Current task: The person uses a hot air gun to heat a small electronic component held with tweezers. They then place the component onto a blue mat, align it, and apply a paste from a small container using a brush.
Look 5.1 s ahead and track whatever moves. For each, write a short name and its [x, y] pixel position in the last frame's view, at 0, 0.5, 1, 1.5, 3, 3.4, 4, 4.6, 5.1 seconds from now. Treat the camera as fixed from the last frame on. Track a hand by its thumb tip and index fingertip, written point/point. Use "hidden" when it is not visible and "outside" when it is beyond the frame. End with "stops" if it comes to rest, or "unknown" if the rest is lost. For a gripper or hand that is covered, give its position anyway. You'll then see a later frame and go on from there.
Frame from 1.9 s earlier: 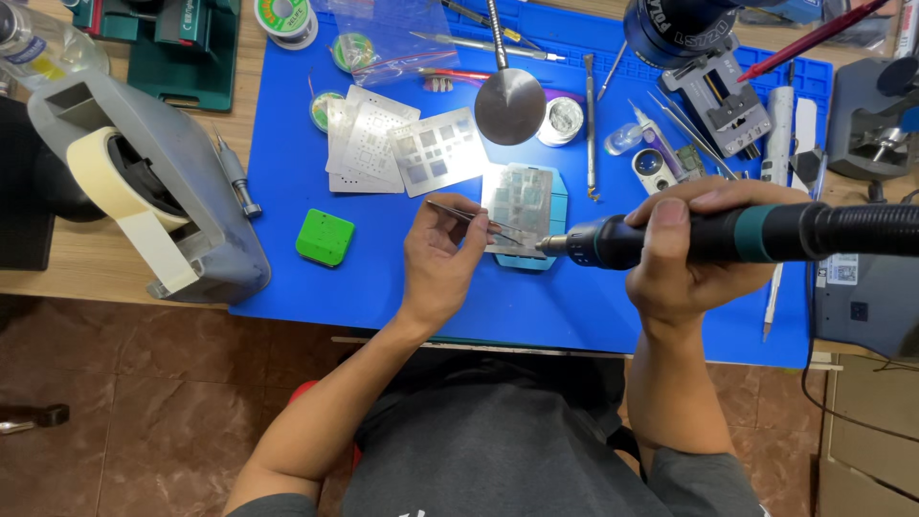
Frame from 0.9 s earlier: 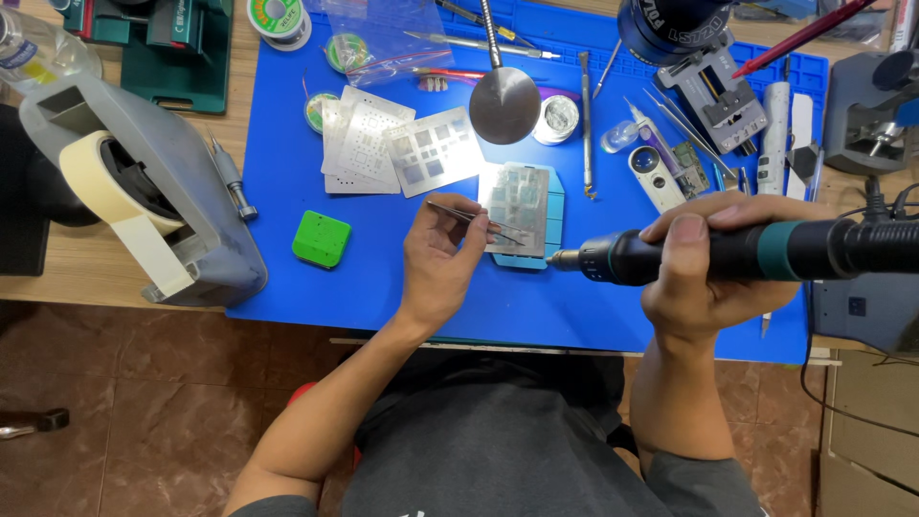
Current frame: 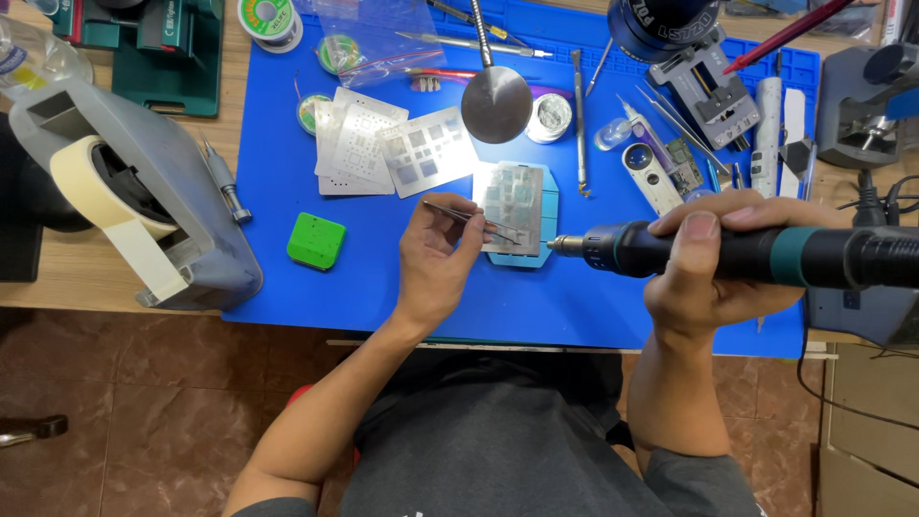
black and teal hot air gun: [732, 256] [728, 261] [693, 244] [758, 251] [702, 241] [689, 248] [716, 254] [720, 262] [679, 231]
metal tweezers: [471, 221] [450, 209] [442, 209] [472, 223] [468, 222] [471, 221] [467, 221] [430, 211] [429, 207]
left hand: [481, 221]/[470, 211] [457, 203]/[439, 171] [447, 204]/[440, 190] [475, 221]/[471, 211] [472, 217]/[470, 208] [473, 217]/[469, 208] [470, 218]/[466, 208] [429, 204]/[430, 171] [429, 202]/[420, 178]
right hand: [704, 206]/[744, 218] [697, 216]/[739, 225] [661, 200]/[704, 202] [731, 201]/[765, 215] [669, 202]/[711, 202] [660, 210]/[704, 210] [687, 206]/[728, 217] [683, 218]/[723, 223] [649, 185]/[678, 206]

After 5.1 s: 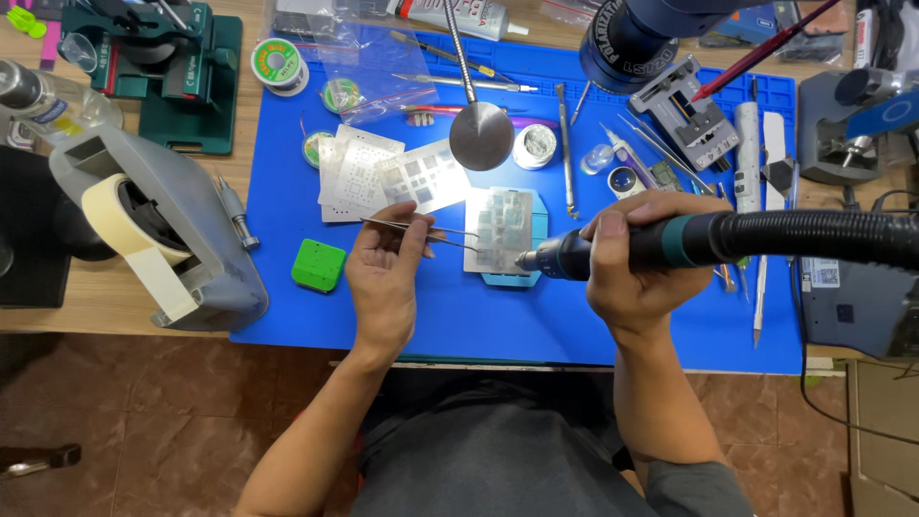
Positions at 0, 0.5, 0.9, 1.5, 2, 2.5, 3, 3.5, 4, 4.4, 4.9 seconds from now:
black and teal hot air gun: [642, 246] [673, 245] [681, 251] [667, 247] [668, 249] [665, 248] [672, 251] [672, 256] [669, 254] [670, 254] [657, 253]
metal tweezers: [421, 231] [459, 247] [460, 247] [460, 246] [463, 247] [462, 247] [451, 245] [445, 244] [461, 247] stops
left hand: [421, 227]/[412, 206] [461, 242]/[449, 225] [462, 242]/[454, 230] [464, 241]/[456, 231] [465, 241]/[456, 230] [465, 239]/[456, 230] [454, 237]/[446, 223] [436, 229]/[437, 204] [455, 237]/[457, 221] stops
right hand: [612, 205]/[639, 223] [645, 209]/[679, 213] [652, 216]/[688, 218] [638, 212]/[671, 214] [639, 214]/[672, 216] [636, 212]/[672, 215] [642, 214]/[677, 218] [646, 218]/[680, 221] [639, 215]/[675, 217] [643, 215]/[676, 218] [629, 214]/[665, 218]

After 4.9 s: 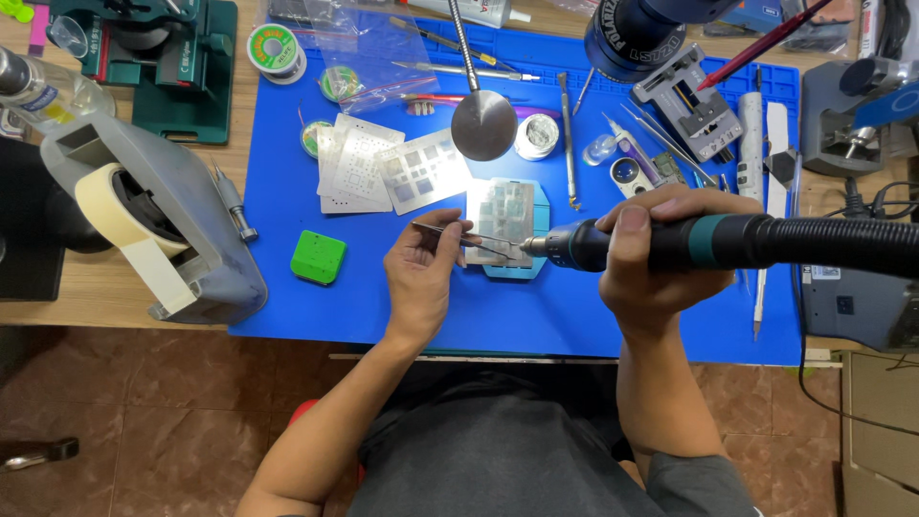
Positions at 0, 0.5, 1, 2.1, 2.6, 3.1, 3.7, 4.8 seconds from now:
right hand: [636, 204]/[673, 208] [642, 205]/[675, 207] [651, 204]/[687, 205] [622, 200]/[655, 199] [639, 197]/[674, 198] [632, 209]/[666, 211] [642, 207]/[678, 208] [650, 198]/[682, 202]

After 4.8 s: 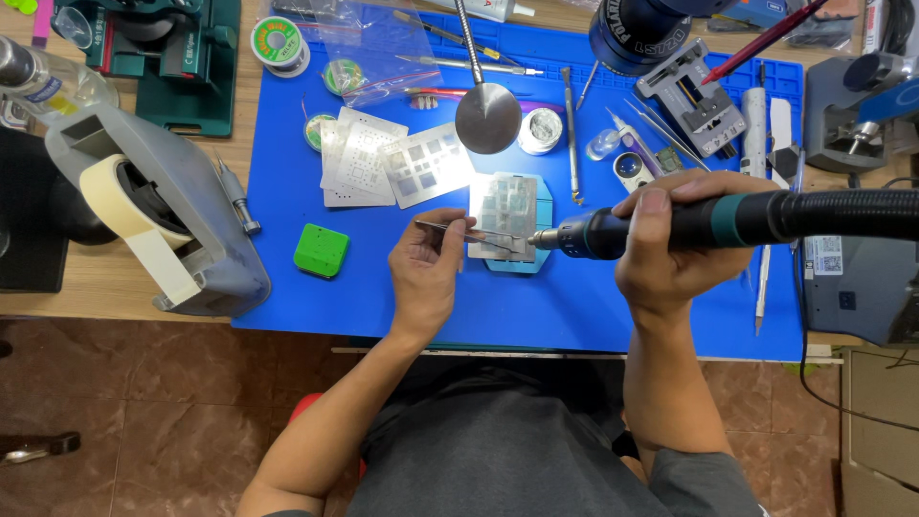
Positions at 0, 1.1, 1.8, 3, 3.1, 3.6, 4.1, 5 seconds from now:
black and teal hot air gun: [684, 225] [673, 232] [670, 229] [702, 234] [701, 232] [700, 229] [701, 227] [689, 223]

